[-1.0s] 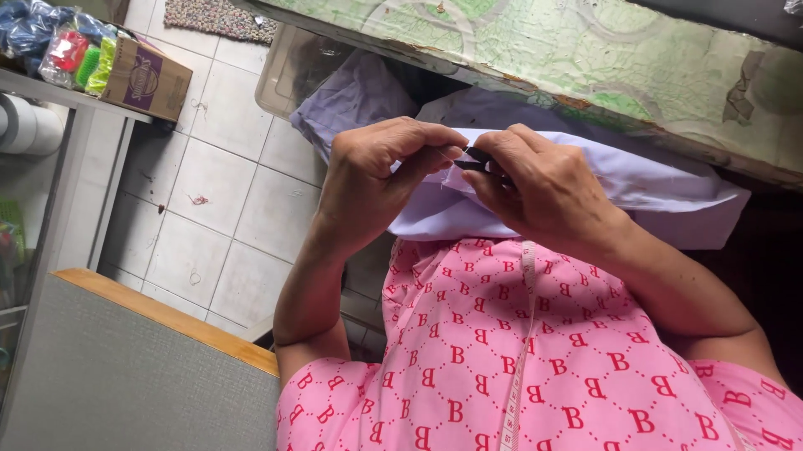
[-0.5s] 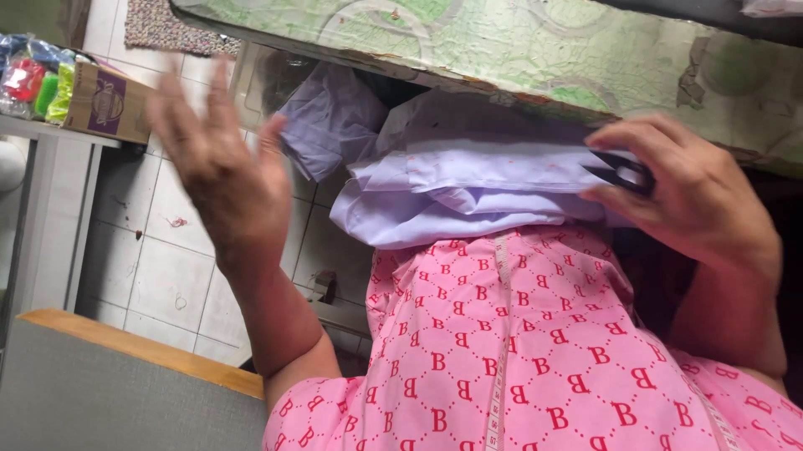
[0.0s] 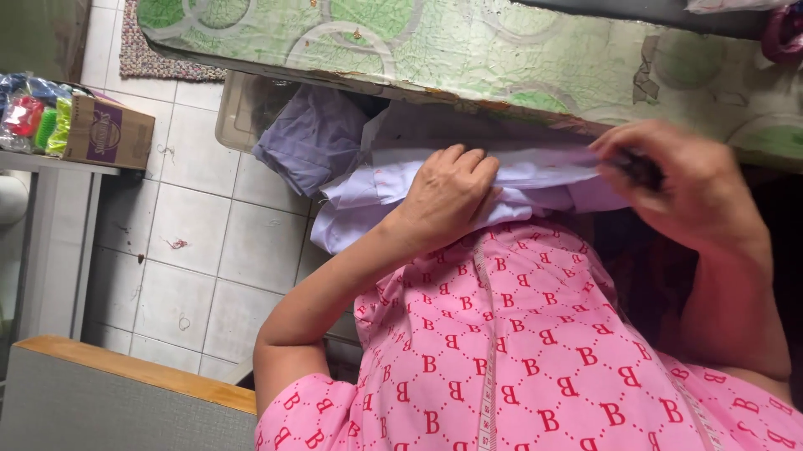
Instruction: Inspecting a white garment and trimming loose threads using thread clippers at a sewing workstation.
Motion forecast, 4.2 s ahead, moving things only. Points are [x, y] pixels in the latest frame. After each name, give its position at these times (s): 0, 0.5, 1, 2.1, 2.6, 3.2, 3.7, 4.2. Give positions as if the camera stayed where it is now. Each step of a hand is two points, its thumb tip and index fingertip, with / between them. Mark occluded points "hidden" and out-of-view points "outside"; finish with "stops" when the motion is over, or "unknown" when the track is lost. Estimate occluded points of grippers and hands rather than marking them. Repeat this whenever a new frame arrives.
pale lavender-white garment: [489, 175] [501, 177] [469, 160] [446, 187] [392, 211] outside outside outside
purple and black thread clippers: [634, 167] [658, 150] hidden hidden [490, 186] hidden hidden [618, 11]
left hand: [503, 188]/[483, 180] [498, 152]/[503, 154] [348, 56]/[356, 42] [415, 192]/[390, 142] [329, 175]/[334, 170] outside outside outside
right hand: [597, 175]/[599, 156] [615, 157]/[621, 149] [672, 134]/[672, 134] [523, 206]/[548, 162] [474, 215]/[451, 177] outside [535, 33]/outside outside

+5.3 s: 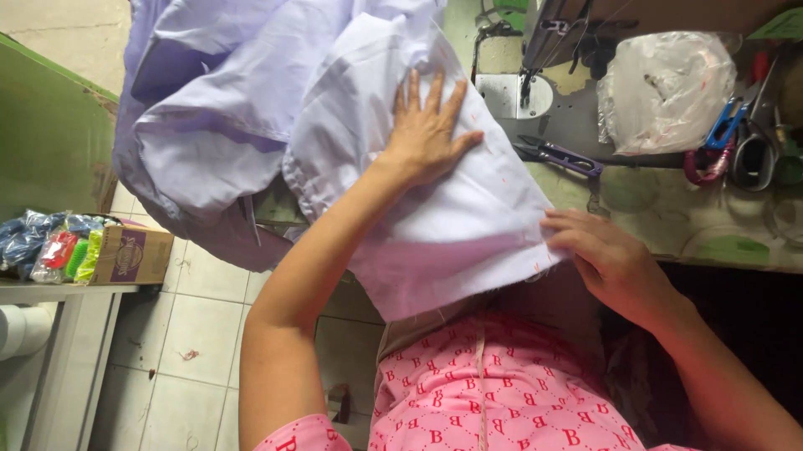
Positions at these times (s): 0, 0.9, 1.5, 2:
pale lavender-white garment: [333, 144] [334, 112] [324, 101] [313, 131]
left hand: [482, 131]/[464, 77] [459, 85]/[443, 43] [507, 192]/[495, 134] [485, 215]/[476, 182]
right hand: [568, 245]/[551, 250] [631, 256]/[638, 223] [775, 164]/[797, 155] unknown

